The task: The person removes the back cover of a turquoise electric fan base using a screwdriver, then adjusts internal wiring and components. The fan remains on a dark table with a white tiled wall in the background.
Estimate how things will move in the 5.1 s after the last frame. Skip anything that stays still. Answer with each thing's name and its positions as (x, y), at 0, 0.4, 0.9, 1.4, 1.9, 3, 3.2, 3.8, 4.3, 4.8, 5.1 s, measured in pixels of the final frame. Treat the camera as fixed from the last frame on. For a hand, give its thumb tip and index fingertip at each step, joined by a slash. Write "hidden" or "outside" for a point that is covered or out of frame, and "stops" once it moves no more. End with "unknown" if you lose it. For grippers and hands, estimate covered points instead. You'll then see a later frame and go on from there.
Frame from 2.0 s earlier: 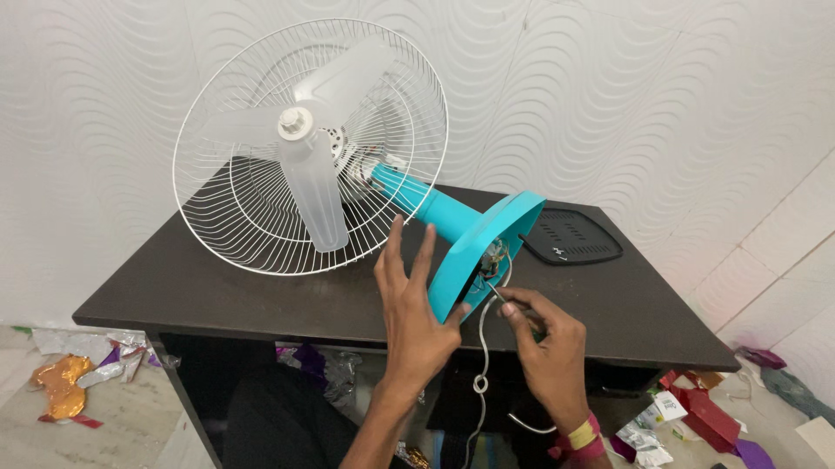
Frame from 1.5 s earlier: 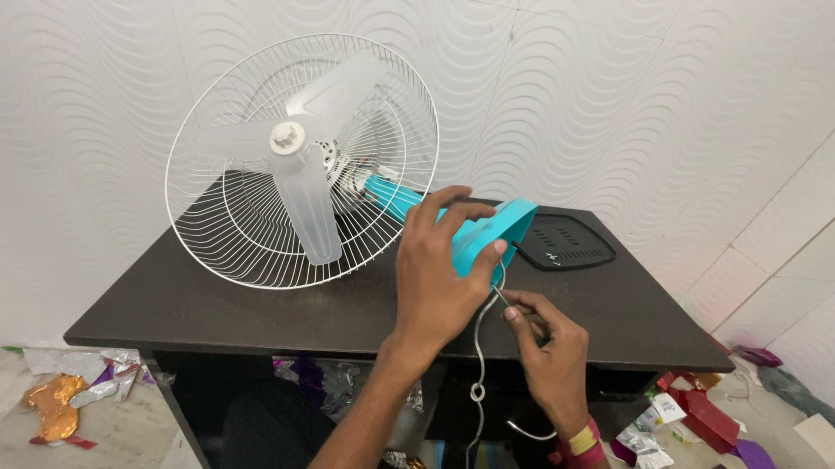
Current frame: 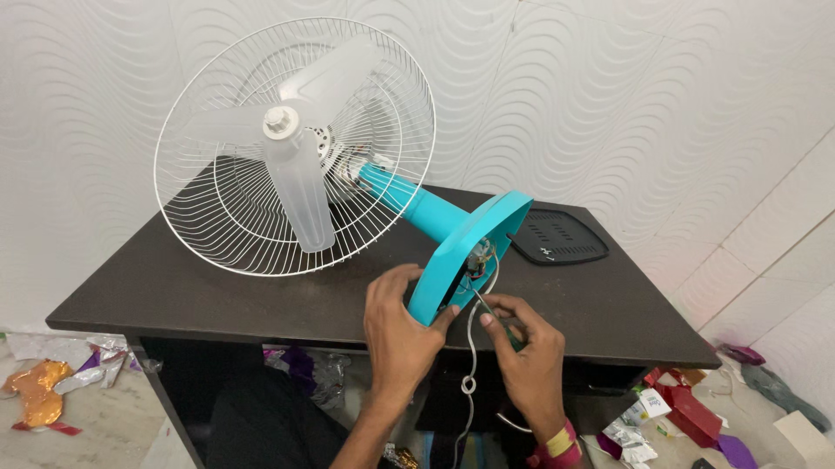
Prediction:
left hand: (455, 310)/(421, 271) (455, 306)/(415, 251) (447, 303)/(427, 263) (439, 301)/(430, 267) (440, 302)/(429, 269) (450, 305)/(435, 257) (448, 304)/(430, 257) (448, 311)/(409, 258) (445, 311)/(394, 261) (446, 309)/(402, 265) (449, 309)/(414, 256)

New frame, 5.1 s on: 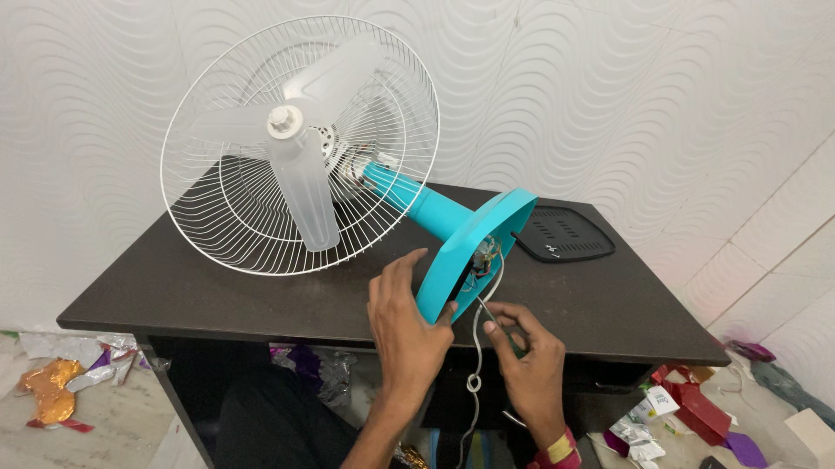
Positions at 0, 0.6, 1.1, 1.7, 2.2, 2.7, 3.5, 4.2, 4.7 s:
left hand: (456, 306)/(421, 254) (463, 297)/(441, 256) (461, 291)/(438, 258) (450, 291)/(440, 261) (458, 287)/(442, 255) (462, 287)/(441, 257) (456, 287)/(440, 255) (455, 286)/(437, 256) (462, 287)/(440, 257)

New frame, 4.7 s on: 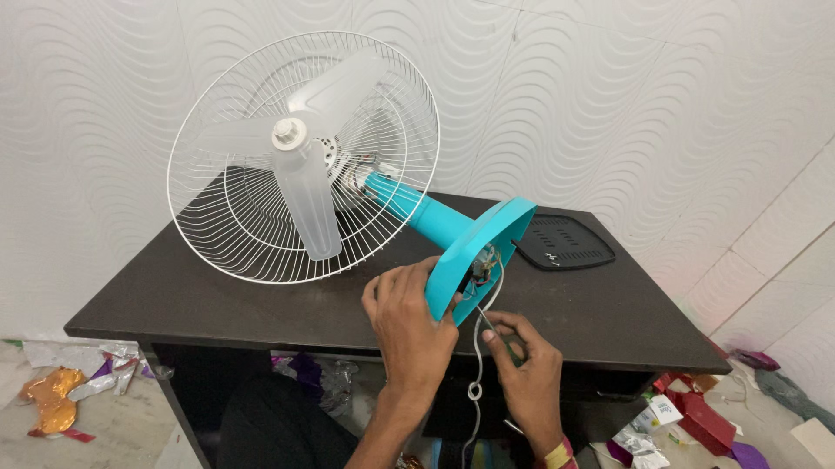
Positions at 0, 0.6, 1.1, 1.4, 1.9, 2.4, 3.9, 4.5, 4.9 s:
green-handled screwdriver: (500, 336) (499, 336) (499, 337) (499, 337) (500, 337) (500, 337) (573, 279) (585, 292) (604, 292)
left hand: (461, 294)/(439, 264) (454, 303)/(435, 274) (457, 306)/(433, 275) (454, 317)/(428, 278) (452, 316)/(421, 274) (456, 316)/(428, 275) (430, 277)/(457, 253) (426, 259)/(435, 276) (432, 266)/(430, 277)
right hand: (487, 333)/(487, 317) (488, 332)/(490, 317) (488, 334)/(489, 319) (487, 333)/(488, 318) (487, 332)/(487, 316) (488, 332)/(489, 317) (569, 284)/(576, 260) (606, 262)/(602, 260) (633, 268)/(628, 276)

